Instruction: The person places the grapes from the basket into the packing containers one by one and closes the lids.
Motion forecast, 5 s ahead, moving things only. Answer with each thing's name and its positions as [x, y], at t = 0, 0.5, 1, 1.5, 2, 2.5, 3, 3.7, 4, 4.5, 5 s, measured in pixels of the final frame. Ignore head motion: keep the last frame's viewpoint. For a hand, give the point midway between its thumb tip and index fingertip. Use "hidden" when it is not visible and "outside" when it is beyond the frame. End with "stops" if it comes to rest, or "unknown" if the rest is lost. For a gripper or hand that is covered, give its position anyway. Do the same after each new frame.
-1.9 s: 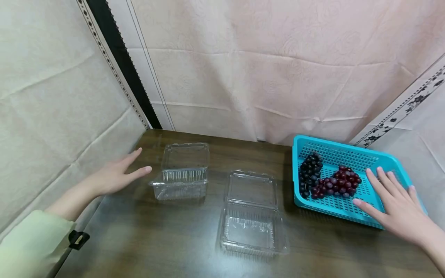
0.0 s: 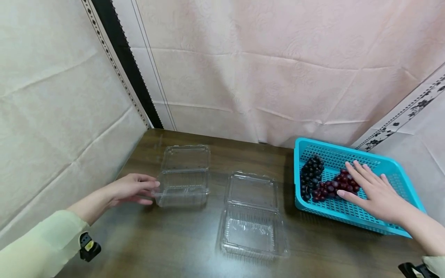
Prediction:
clear plastic clamshell container: [184, 177] [184, 181] [184, 185] stops
left hand: [156, 183] [156, 190] [157, 193] stops
right hand: [341, 176] [337, 176] [334, 174] [330, 165] [327, 161] [323, 160] [320, 159] [318, 161] [317, 160] [310, 161] [309, 162]

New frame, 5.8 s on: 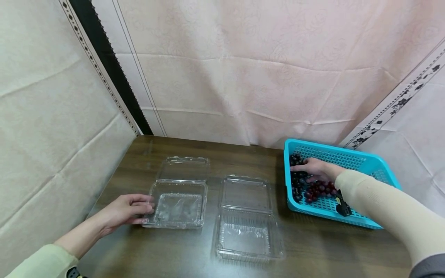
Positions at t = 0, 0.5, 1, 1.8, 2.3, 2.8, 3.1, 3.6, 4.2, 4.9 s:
bunch of black grapes: [298, 175] [297, 176] [298, 176] [298, 176] [297, 176] [296, 177] [297, 175] [301, 164] [313, 147] [294, 133]
right hand: [297, 164] [298, 164] [297, 163] [295, 161] [296, 161] [293, 161] [297, 158] [305, 147] [318, 129] [299, 112]

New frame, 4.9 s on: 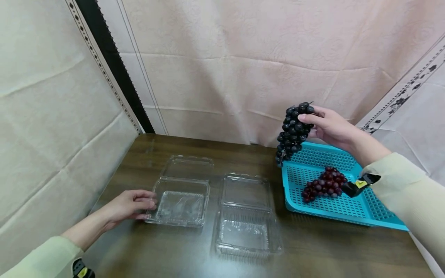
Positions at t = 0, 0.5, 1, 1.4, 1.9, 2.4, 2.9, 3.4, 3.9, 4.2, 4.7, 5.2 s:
bunch of black grapes: [294, 131] [265, 132] [236, 140] [216, 145] [196, 167] [192, 186] [184, 196] [182, 200] [179, 202] [179, 203] [182, 204] [183, 204]
right hand: [299, 111] [267, 115] [235, 122] [215, 130] [192, 154] [184, 173] [177, 182] [173, 186] [167, 193] [168, 194] [172, 197] [175, 194]

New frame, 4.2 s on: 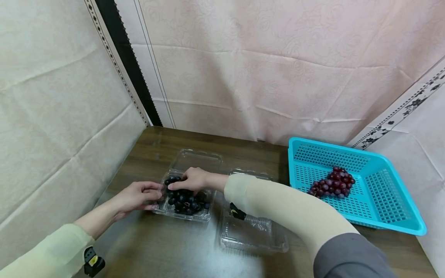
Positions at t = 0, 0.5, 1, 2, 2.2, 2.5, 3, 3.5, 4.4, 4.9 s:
right hand: [175, 188] [178, 190] [181, 188] [210, 155] [216, 149] [221, 147] [226, 151] [226, 155] [222, 151] [220, 146]

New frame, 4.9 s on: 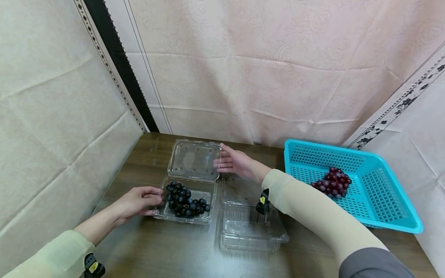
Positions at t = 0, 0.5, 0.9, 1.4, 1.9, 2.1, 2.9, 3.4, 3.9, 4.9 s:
clear plastic clamshell container: [190, 183] [189, 182] [189, 182] [187, 186] [186, 192] [186, 194] [184, 197] stops
left hand: [160, 196] [160, 196] [160, 195] [160, 195] [160, 196] [160, 195] [148, 176] [150, 181] [150, 190] [153, 202]
right hand: [217, 150] [216, 150] [213, 151] [210, 156] [206, 170] [205, 175] [204, 188] [203, 195] [202, 200] [203, 206]

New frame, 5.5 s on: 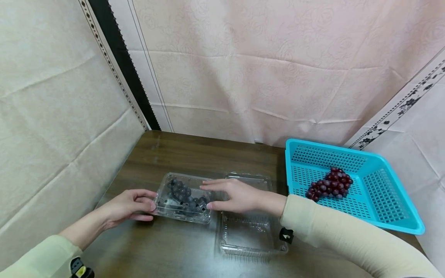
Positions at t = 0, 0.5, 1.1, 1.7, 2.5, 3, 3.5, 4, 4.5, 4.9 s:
clear plastic clamshell container: [250, 215] [250, 215] [250, 215] [248, 224] [248, 229] [248, 226] [245, 225] [246, 220] stops
left hand: [155, 201] [155, 201] [155, 201] [155, 202] [154, 201] [153, 201] [152, 202] [151, 201] [146, 181] [145, 173]
right hand: [202, 196] [212, 186] [217, 198] [213, 207] [208, 208] [205, 213] stops

